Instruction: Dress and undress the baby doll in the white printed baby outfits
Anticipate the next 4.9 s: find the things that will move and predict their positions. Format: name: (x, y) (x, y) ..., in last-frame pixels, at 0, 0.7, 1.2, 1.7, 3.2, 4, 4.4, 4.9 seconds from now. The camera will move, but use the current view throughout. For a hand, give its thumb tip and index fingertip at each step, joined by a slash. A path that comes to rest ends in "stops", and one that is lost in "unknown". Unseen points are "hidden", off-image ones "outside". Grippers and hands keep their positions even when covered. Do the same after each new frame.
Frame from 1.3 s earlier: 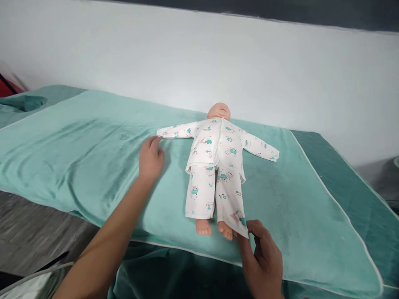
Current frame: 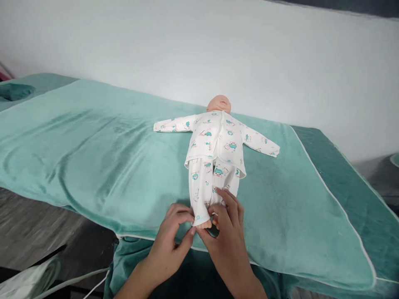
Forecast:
white teal-print baby shirt: (216, 137) (216, 137) (216, 137) (216, 137) (218, 136) (220, 130) stops
left hand: (189, 225)/(196, 221) (195, 218)/(194, 212) (189, 218)/(191, 212) (196, 225)/(195, 213) (191, 149)/(188, 143) (191, 143)/(191, 148) (190, 145)/(187, 150) (207, 156)/(212, 153)
right hand: (201, 218)/(207, 214) (207, 215)/(205, 212) (209, 222)/(202, 220) (224, 226)/(232, 214) (240, 151)/(238, 152) (241, 155)/(243, 151) (245, 157)/(245, 155) (230, 158)/(232, 149)

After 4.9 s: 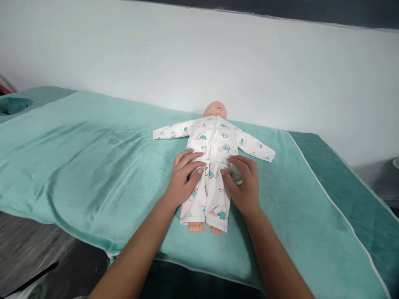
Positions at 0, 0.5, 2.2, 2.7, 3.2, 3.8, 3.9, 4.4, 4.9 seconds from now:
cream printed baby garment: outside outside outside outside (70, 278) (314, 189) (296, 199) (295, 175) (295, 175)
left hand: (201, 168)/(207, 164) (201, 167)/(207, 164) outside unknown
right hand: (225, 169)/(226, 160) (212, 163)/(210, 164) (241, 176)/(242, 175) (248, 194)/(241, 191) unknown

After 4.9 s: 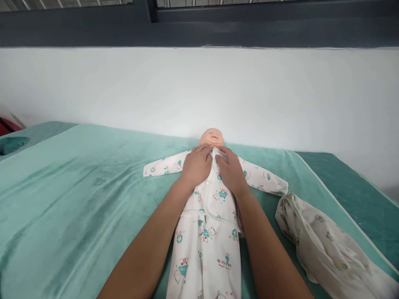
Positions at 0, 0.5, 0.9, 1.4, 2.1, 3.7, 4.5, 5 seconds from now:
left hand: (209, 154)/(215, 148) (209, 155)/(218, 149) (210, 155)/(220, 152) (208, 156)/(216, 152) (211, 164)/(213, 164) (212, 183)/(213, 182) (212, 183)/(209, 180) (211, 182)/(207, 181)
right hand: (219, 155)/(216, 148) (220, 155)/(218, 148) (220, 156)/(216, 147) (221, 157)/(216, 146) (221, 172)/(213, 168) (231, 167)/(228, 165) (214, 174)/(212, 182) (212, 178)/(211, 186)

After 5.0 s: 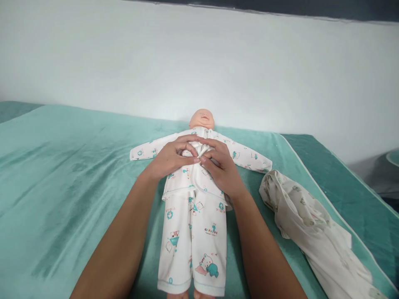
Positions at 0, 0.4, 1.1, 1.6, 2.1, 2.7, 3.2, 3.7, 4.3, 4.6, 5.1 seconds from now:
baby doll: (198, 169) (198, 169) (198, 169) (196, 171) (200, 171) (209, 172) (211, 174) (200, 168) (204, 170) (197, 167) (185, 163)
white teal-print baby shirt: (198, 166) (199, 166) (228, 164) (166, 174) (165, 169) (170, 168) (174, 171) (163, 171) (240, 183) (241, 179) (232, 170)
left hand: (202, 161)/(197, 160) (200, 159)/(206, 151) (177, 143)/(176, 147) (176, 140)/(177, 131) (162, 139)/(167, 137) (157, 141)/(166, 132) (158, 147)/(163, 134) (151, 148)/(157, 138) (223, 150)/(221, 150) unknown
right hand: (202, 157)/(201, 165) (203, 153)/(205, 156) (252, 158)/(252, 154) (180, 136)/(180, 128) (180, 141)/(176, 138) (179, 136)/(181, 137) (180, 136)/(181, 135) (210, 134)/(205, 127) (237, 150)/(229, 139) (241, 148)/(235, 139) (249, 150)/(243, 145)

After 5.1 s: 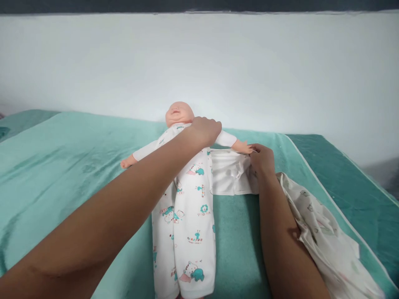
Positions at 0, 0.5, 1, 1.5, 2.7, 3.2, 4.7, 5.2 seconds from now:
baby doll: (185, 165) (191, 172) (184, 166) stops
white teal-print baby pants: (184, 220) (184, 220) (188, 215) (191, 220) (192, 208) (193, 208) (180, 283) (153, 226)
left hand: (206, 141)/(215, 135) (216, 143)/(215, 143) (196, 141)/(192, 144) (176, 159)/(166, 170) (163, 194)/(156, 197) (165, 215)/(155, 220) unknown
right hand: (249, 152)/(243, 146) (233, 140)/(231, 136) (194, 155)/(199, 143) (205, 165)/(219, 172) (213, 200)/(219, 205) (204, 223)/(213, 225) unknown

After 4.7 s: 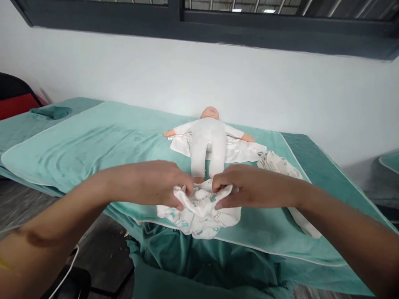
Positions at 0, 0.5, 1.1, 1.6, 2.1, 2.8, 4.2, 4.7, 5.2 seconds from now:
baby doll: (209, 137) (209, 137) (211, 136) (199, 119) (149, 116) (151, 120) stops
white teal-print baby shirt: (236, 150) (236, 150) (236, 150) (236, 150) (236, 150) (220, 149) hidden (19, 272) hidden
white teal-print baby pants: (201, 211) (181, 180) (183, 190) (183, 190) (183, 190) (188, 185) hidden (16, 275) hidden
left hand: (185, 207)/(182, 191) (162, 128)/(155, 127) (209, 135)/(205, 142) (191, 111)/(189, 120) (142, 113)/(143, 118) (197, 142)/(201, 142) unknown
right hand: (218, 205)/(221, 200) (181, 133)/(186, 128) (214, 117)/(223, 115) (197, 99)/(204, 103) unknown

